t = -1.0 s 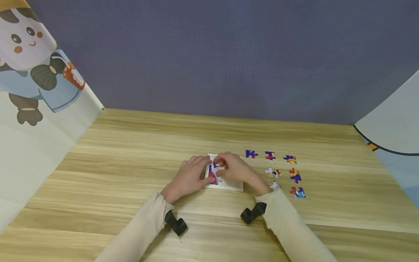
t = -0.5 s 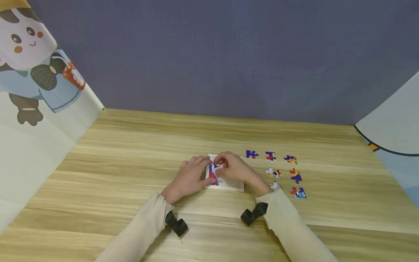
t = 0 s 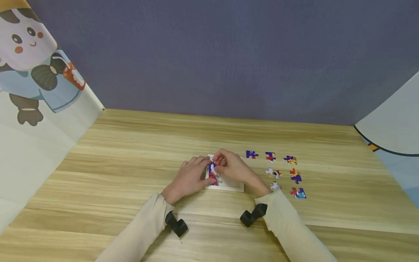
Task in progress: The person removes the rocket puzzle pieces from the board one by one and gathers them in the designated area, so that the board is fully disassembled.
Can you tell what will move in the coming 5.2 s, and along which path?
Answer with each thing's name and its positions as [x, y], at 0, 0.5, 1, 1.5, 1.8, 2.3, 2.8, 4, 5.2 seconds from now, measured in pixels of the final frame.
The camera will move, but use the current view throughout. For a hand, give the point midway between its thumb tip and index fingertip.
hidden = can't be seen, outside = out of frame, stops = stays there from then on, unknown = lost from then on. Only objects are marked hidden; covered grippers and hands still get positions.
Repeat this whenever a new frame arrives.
purple and white puzzle piece: [213, 168] [215, 167] [234, 167] [249, 167] [252, 169] [253, 170] [254, 170] hidden [254, 170]
right hand: [216, 166] [219, 164] [236, 162] [252, 162] [254, 165] [254, 165] [255, 165] [238, 170] [218, 180]

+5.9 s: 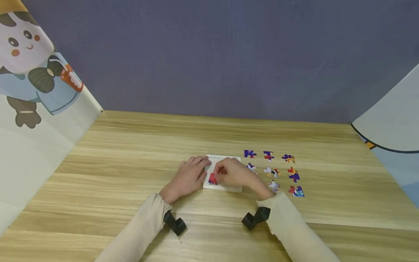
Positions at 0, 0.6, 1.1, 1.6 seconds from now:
red and pink puzzle piece: [213, 178] [229, 172] [247, 178] [254, 184]
right hand: [219, 179] [234, 171] [251, 177] [255, 182]

